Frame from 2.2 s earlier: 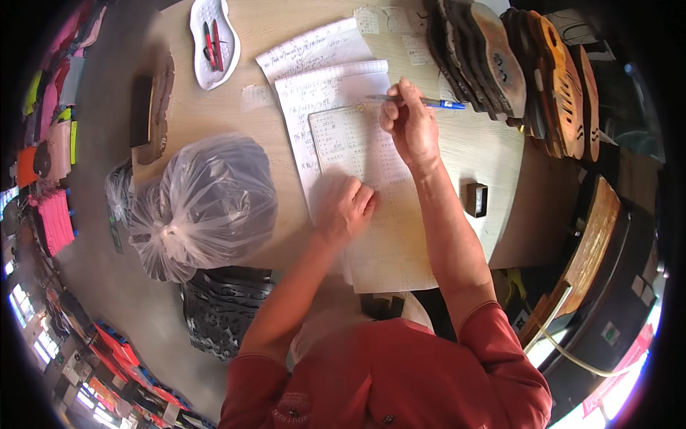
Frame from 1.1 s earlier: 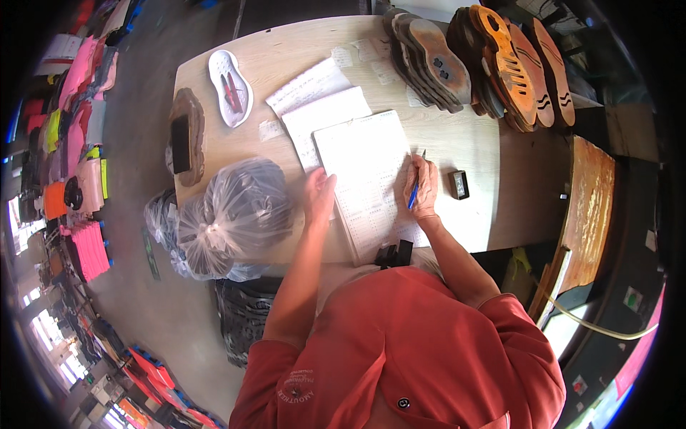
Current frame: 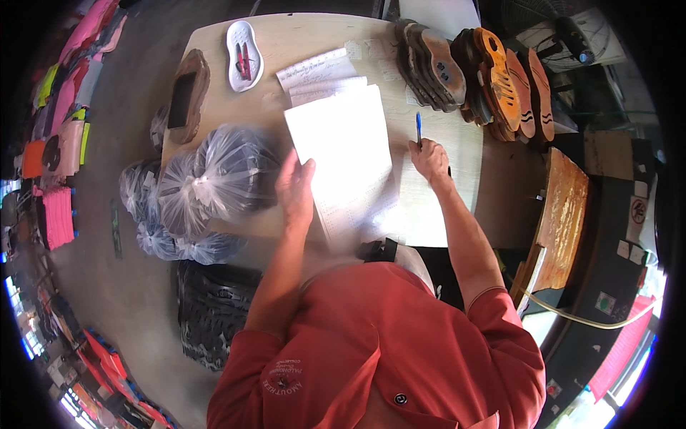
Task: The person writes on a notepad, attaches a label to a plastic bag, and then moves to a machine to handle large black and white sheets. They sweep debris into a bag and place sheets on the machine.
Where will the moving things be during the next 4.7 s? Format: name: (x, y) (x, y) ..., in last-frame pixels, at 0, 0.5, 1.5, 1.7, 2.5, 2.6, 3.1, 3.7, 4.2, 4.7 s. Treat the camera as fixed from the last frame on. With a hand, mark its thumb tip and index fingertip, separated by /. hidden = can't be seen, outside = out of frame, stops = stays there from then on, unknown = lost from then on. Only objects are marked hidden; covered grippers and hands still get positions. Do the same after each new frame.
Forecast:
blue ballpoint pen: (419, 135) (393, 139) stops
yellow-backed label sheets: (345, 166) (319, 180) (349, 243) (344, 248) (340, 269) (339, 269) (337, 268) (339, 261) (347, 271) (313, 260)
small white label: hidden hidden hidden hidden hidden hidden hidden hidden (384, 262) (352, 201)
left hand: (311, 163)/(303, 145) (287, 200)/(285, 183) (341, 289)/(336, 289) (341, 292)/(338, 292) (348, 309)/(348, 307) (348, 310)/(348, 307) (344, 311)/(347, 309) (344, 303)/(342, 301) (333, 296)/(332, 291) (297, 287)/(286, 288)
right hand: (410, 145)/(420, 149) (412, 133)/(411, 132) (360, 285)/(354, 273) (358, 293)/(357, 279) (364, 307)/(360, 296) (365, 306)/(360, 295) (367, 294)/(361, 295) (366, 288)/(363, 284) (379, 263)/(378, 255) (365, 184)/(355, 187)

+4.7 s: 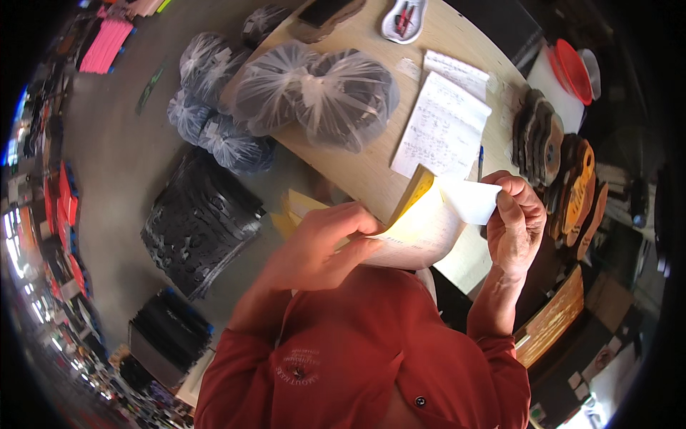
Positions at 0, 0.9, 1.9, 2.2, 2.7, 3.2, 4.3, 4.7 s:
yellow-backed label sheets: (413, 227) (257, 173) (241, 156) (244, 158) (244, 160) (248, 177) (160, 210) (163, 217)
small white label: (472, 201) (266, 60) (268, 64) (276, 66) (288, 69) (299, 69) (195, 135) (206, 129)
knotted clear plastic bag of dark parts: (322, 97) (322, 97) (322, 97) (322, 97) (322, 97) (314, 97) (205, 155) (216, 140)
left hand: (373, 243)/(367, 238) (240, 203)/(230, 193) (226, 185)/(219, 176) (233, 186)/(224, 175) (230, 185)/(230, 177) (244, 191)/(258, 194) (154, 227)/(154, 224) (157, 235)/(156, 234)
right hand: (502, 196)/(490, 192) (275, 61)/(265, 54) (270, 80)/(261, 64) (271, 98)/(273, 54) (307, 39)/(323, 31) (335, 88)/(336, 77) (211, 153)/(215, 147) (214, 143)/(221, 136)

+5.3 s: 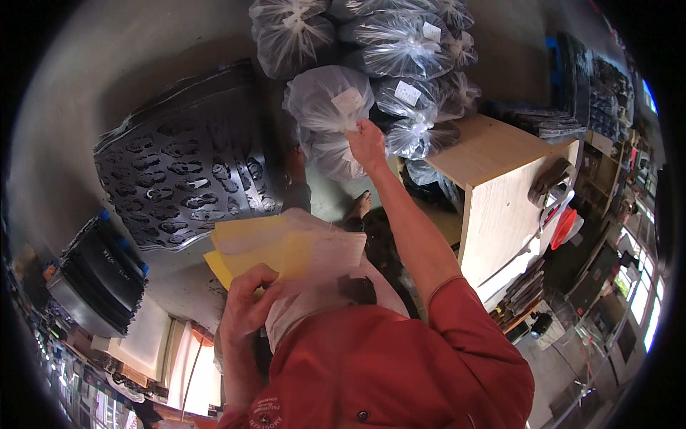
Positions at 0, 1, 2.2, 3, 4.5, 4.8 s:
blue ballpoint pen: hidden (537, 259) (537, 259) hidden (496, 294) (494, 291)
yellow-backed label sheets: (289, 252) (311, 254) (492, 298) (464, 221) (514, 216) (514, 216)
handwritten notepad with rolled-back pages: (506, 275) (506, 275) (506, 275) (497, 271) (481, 258) (488, 266)
left hand: (279, 287)/(273, 285) (279, 282)/(276, 279) (498, 286)/(503, 268) (483, 193)/(485, 179) (495, 236)/(493, 222) (495, 251)/(492, 240)
right hand: (347, 129)/(356, 123) (353, 147)/(351, 148) (494, 325)/(492, 309) (506, 273)/(517, 270) (483, 295)/(483, 294) (482, 293)/(483, 293)

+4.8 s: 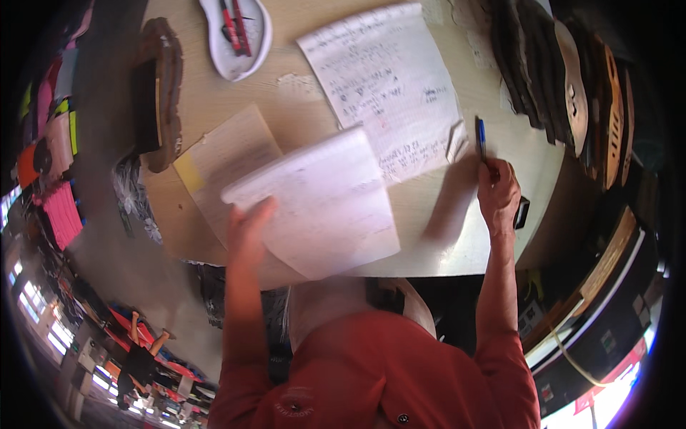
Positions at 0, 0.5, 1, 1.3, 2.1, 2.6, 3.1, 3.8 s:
blue ballpoint pen: (482, 152) hidden hidden hidden (470, 141) stops
handwritten notepad with rolled-back pages: (319, 204) (340, 205) (282, 207) (271, 192) stops
dark red pen: (241, 27) (241, 27) (241, 27) (253, 24) (427, 164) (429, 155) (404, 162) (398, 160)
left hand: (270, 201)/(268, 187) (289, 185)/(287, 176) (233, 203)/(221, 187) (218, 205)/(203, 186) (347, 159)/(349, 134) (346, 147)/(352, 127) (343, 152)/(351, 128) (342, 155)/(350, 130)
right hand: (484, 166)/(488, 163) (392, 81)/(391, 72) (241, 31)/(256, 24) (257, 18)/(260, 12) (426, 167)/(434, 146) (447, 156)/(434, 147) (403, 155)/(401, 151) (385, 154)/(393, 151)

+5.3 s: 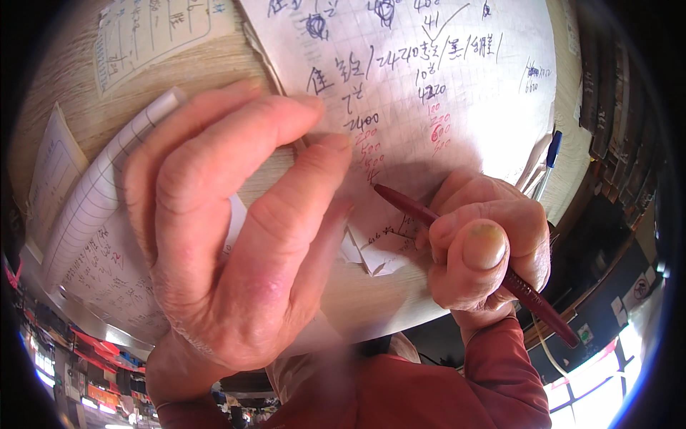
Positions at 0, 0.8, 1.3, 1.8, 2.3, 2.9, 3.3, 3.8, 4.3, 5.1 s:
dark red pen: (477, 257) (485, 251) (486, 253) (525, 228) (466, 305) (258, 347) (258, 345) (264, 349) hidden hidden
left hand: (294, 200)/(326, 145) (293, 202)/(323, 145) (298, 202)/(326, 147) (291, 203)/(310, 145) (80, 212)/(187, 109) unknown
right hand: (480, 297)/(471, 215) (511, 277)/(479, 215) (465, 240)/(461, 216) (564, 196)/(514, 216) (426, 351)/(417, 306) (308, 366)/(251, 359) (307, 368)/(253, 356) (309, 371)/(255, 358) (314, 361)/(260, 352) (312, 375)/(264, 360)

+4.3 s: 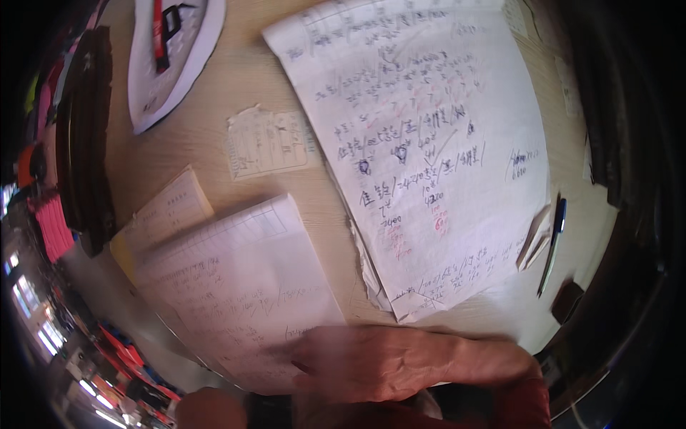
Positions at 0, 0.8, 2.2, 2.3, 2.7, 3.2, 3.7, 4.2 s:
left hand: (314, 393)/(352, 342) (356, 289)/(385, 270) (355, 279)/(387, 259) (354, 279)/(388, 259) (350, 277)/(384, 250) (349, 279)/(385, 256) (355, 279)/(385, 259) (354, 280)/(386, 260)
right hand: (345, 387)/(303, 370) (340, 398)/(305, 376) (344, 396)/(307, 379) (343, 396)/(307, 378) stops

